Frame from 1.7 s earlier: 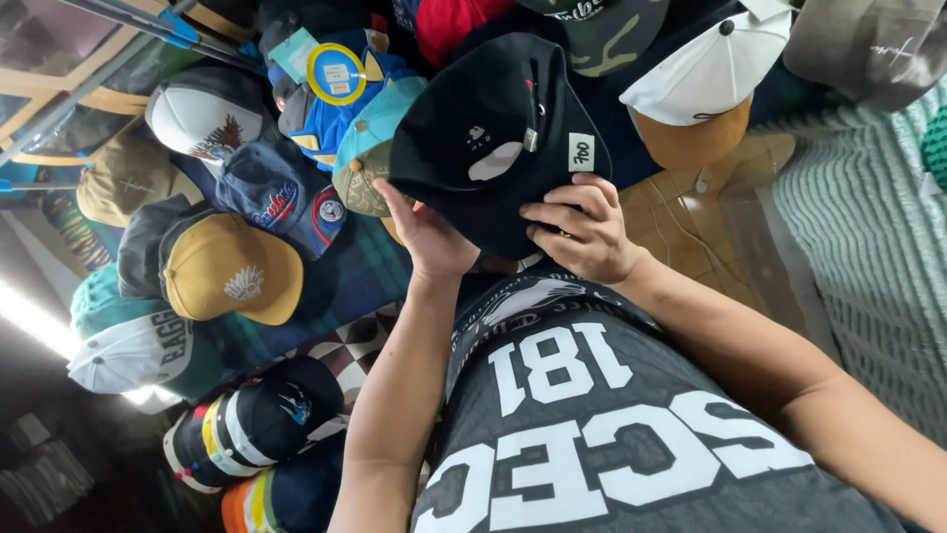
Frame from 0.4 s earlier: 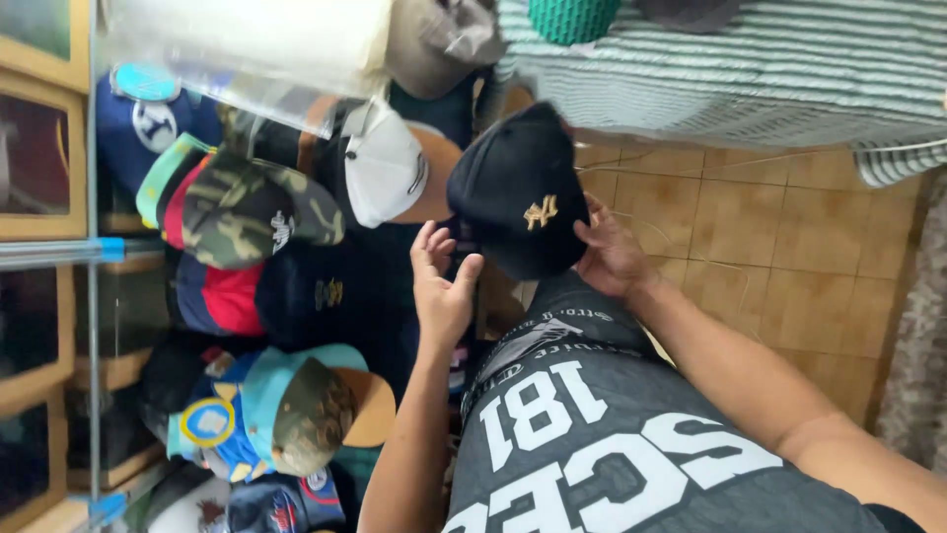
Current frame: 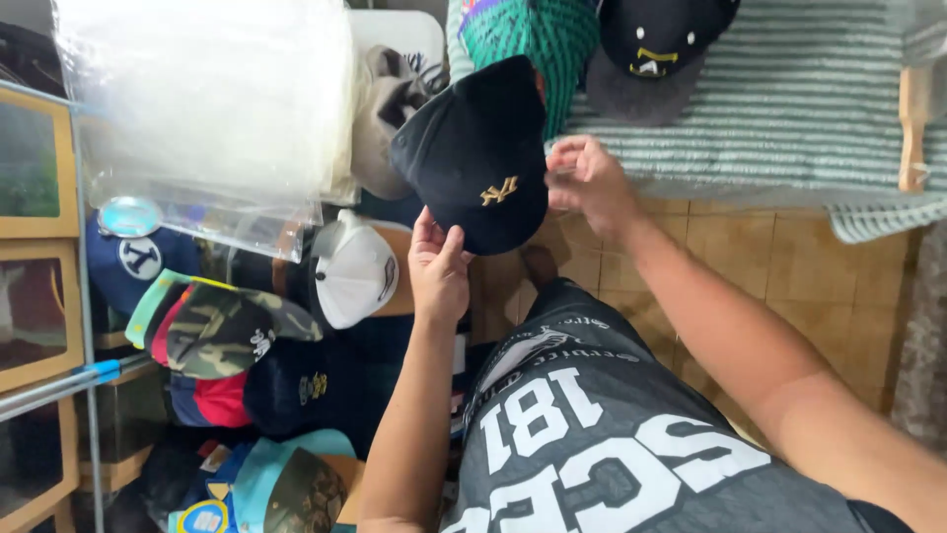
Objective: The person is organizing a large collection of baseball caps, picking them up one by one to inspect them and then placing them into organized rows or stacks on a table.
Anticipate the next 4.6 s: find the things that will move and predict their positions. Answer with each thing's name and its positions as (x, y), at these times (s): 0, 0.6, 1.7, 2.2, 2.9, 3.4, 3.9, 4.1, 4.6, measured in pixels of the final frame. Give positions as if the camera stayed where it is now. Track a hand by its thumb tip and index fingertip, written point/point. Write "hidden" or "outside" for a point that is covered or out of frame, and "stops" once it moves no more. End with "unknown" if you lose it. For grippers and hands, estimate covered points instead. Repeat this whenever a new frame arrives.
black cap with gold NY logo: (476, 155) outside outside outside outside hidden hidden hidden hidden
stack of caps with green patterned front cap: (545, 44) (518, 83) (575, 206) (545, 170) (524, 91) (541, 76) (528, 99) stops
dark navy cap with small gold emblem: (299, 385) (299, 385) (299, 385) (299, 385) (299, 385) (299, 385) (299, 385) (299, 385) (286, 416)
left hand: (455, 230)/(432, 204) (416, 167)/(395, 148) (471, 80)/(461, 53) (452, 62)/(486, 82) (551, 132)/(474, 87) (555, 156)/(497, 104) (412, 281)/(407, 271) (256, 395)/(235, 399) (274, 450)/(265, 428)
right hand: (547, 176)/(563, 148) (523, 68)/outside (593, 182)/(623, 173) (579, 134)/(611, 86) (518, 56)/outside (526, 48)/outside (518, 110)/(539, 93) (458, 218)/(450, 188) (366, 406)/(366, 382)

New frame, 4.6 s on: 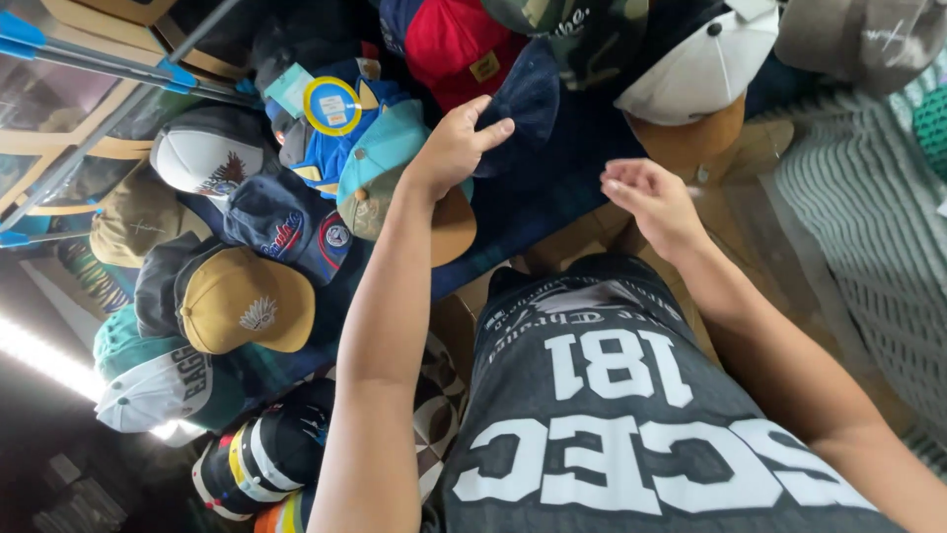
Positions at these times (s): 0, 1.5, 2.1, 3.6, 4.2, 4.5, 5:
dark navy cap with small gold emblem: (518, 107) outside outside hidden hidden hidden hidden
stack of caps with camouflage front cap: (577, 27) (577, 27) (577, 27) (572, 11) (466, 230) (440, 275) (418, 240)
left hand: (510, 122)/(490, 94) outside outside (538, 26)/outside (427, 285)/(364, 268) (433, 347)/(379, 295) (409, 269)/(419, 215)
right hand: (609, 183)/(610, 164) outside outside/(940, 256) (764, 236)/(783, 231) (506, 229)/(510, 214) (470, 278)/(477, 266) (532, 163)/(534, 154)

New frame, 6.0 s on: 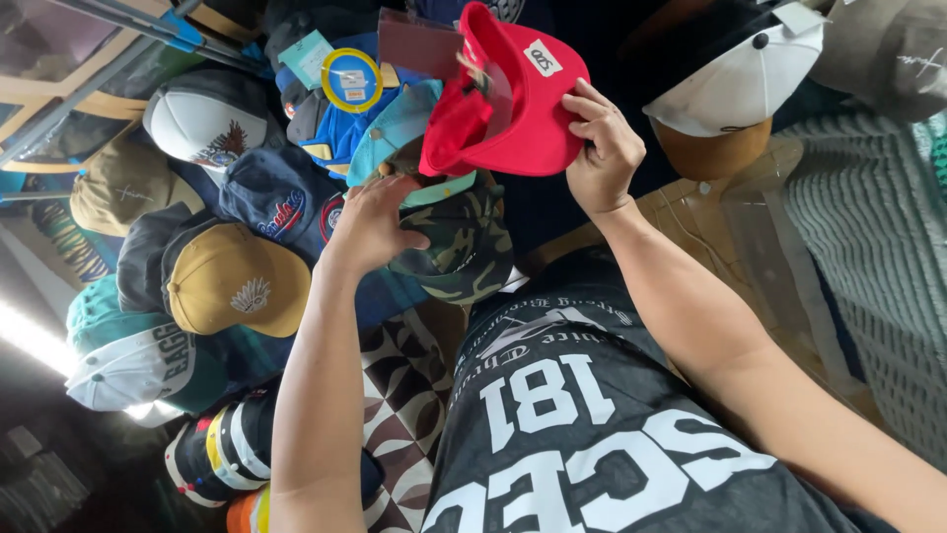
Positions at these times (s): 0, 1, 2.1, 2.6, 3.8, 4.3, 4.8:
stack of caps with camouflage front cap: (451, 234) (448, 225) (440, 205) (421, 195) stops
red cap with yellow sticker: (503, 101) (564, 79) (607, 86) (564, 82) (312, 416) (315, 392) (319, 411)
blue Mr. Beef cap: (488, 33) (488, 33) (488, 33) (488, 33) (488, 33) (488, 33) (501, 3)
left hand: (429, 245)/(418, 193) (427, 249)/(415, 183) (420, 208)/(406, 162) (455, 230)/(378, 231) (362, 408)/(363, 411) (346, 390)/(359, 371) (412, 346)/(410, 344)
right hand: (556, 120)/(576, 131) (585, 126)/(601, 117) (635, 130)/(639, 108) (601, 131)/(609, 110) (383, 379)/(380, 360) (412, 264)/(414, 259) (552, 46)/(566, 58)

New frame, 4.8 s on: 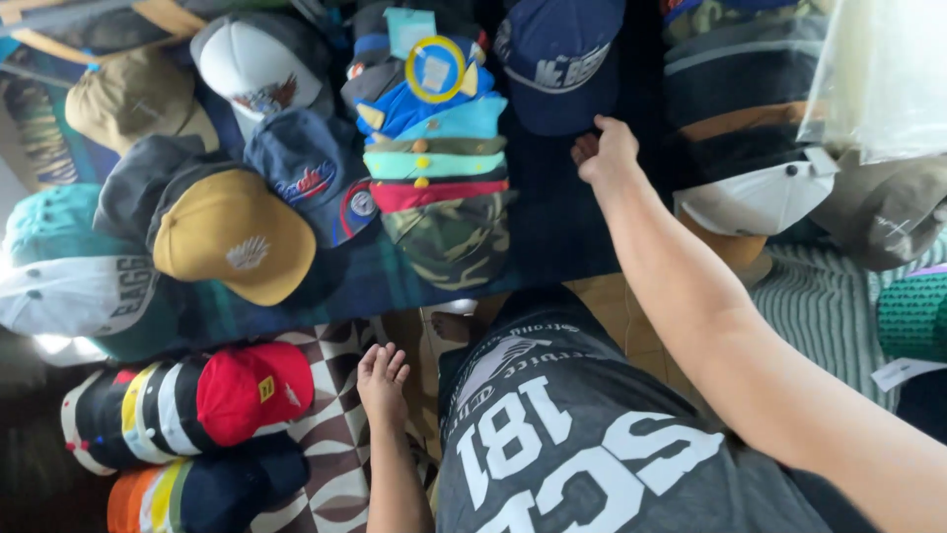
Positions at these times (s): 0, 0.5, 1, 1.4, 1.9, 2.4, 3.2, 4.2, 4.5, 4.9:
blue Mr. Beef cap: (562, 62) (572, 76) (629, 214) (617, 265) (359, 260) (474, 216) (896, 392) (893, 403) stops
left hand: (381, 350)/(376, 348) (510, 258)/(513, 253) (593, 195)/(585, 191) (540, 267)/(532, 255) (361, 336)/(334, 314) (410, 272)/(408, 251) (853, 379)/(858, 356) (692, 293)/(688, 277) (590, 224)/(589, 208) (515, 280)/(511, 256)
right hand: (595, 114)/(600, 129) (600, 123)/(612, 118) (636, 159)/(639, 135) (644, 192)/(600, 179) (434, 295)/(428, 276) (535, 324)/(541, 302) (905, 450)/(905, 452) (869, 409)/(870, 433) (692, 308)/(696, 307) (626, 109)/(621, 123)

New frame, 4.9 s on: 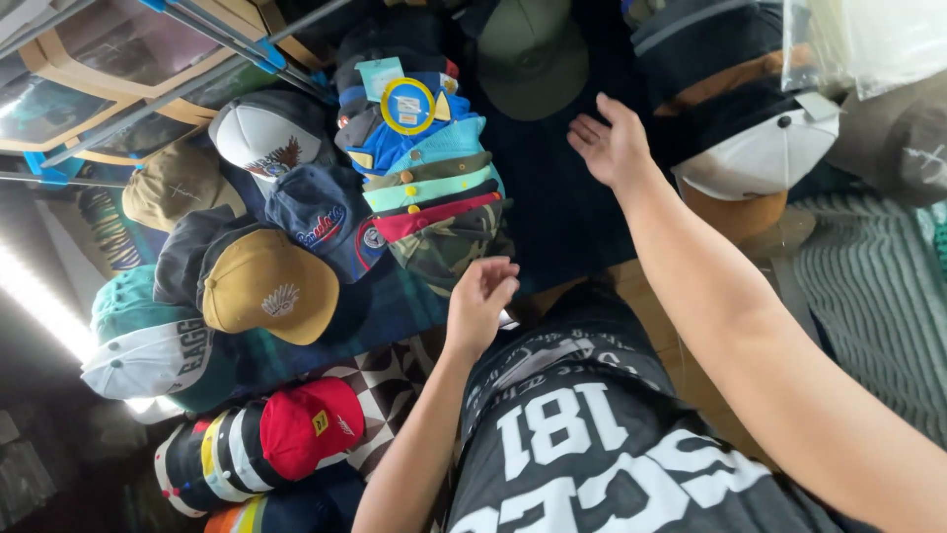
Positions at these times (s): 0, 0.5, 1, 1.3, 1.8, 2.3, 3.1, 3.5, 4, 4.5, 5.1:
olive green trucker cap: (530, 56) (533, 61) (603, 181) (655, 149) (742, 211) outside outside hidden hidden hidden hidden
white cap with tan brim: (758, 163) (758, 163) (758, 163) (758, 163) (758, 163) (758, 163) (758, 163) (758, 163) (765, 156) (777, 213) (766, 164)
left hand: (511, 281)/(505, 259) (493, 309)/(483, 292) (489, 222)/(495, 173) (508, 229)/(499, 186) (632, 260)/(632, 224) (938, 347)/outside (826, 341)/(817, 318) (810, 287)/(796, 256) (746, 188)/(734, 128) (731, 252)/(750, 204) (747, 191)/(736, 128)
right hand: (598, 97)/(602, 110) (559, 95)/(573, 92) (674, 226)/(630, 226) (683, 219)/(693, 208) (758, 286)/(766, 278) outside outside outside (795, 251)/(791, 240) (801, 263)/(799, 249) (785, 219)/(778, 207)

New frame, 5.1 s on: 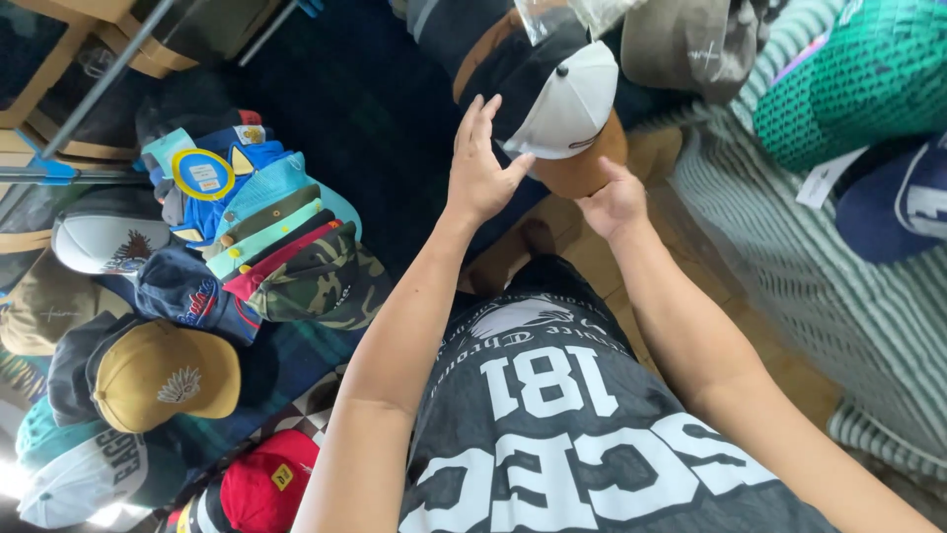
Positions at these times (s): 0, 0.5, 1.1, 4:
white cap with tan brim: (570, 116) (565, 122) (566, 123) (531, 81)
blue cap with Y logo: hidden hidden outside (302, 61)
left hand: (531, 157)/(499, 102) (458, 2)/(391, 10) (372, 22)/(338, 12) (480, 47)/outside
right hand: (603, 162)/(596, 152) (587, 143)/(595, 137) (581, 136)/(594, 135) outside

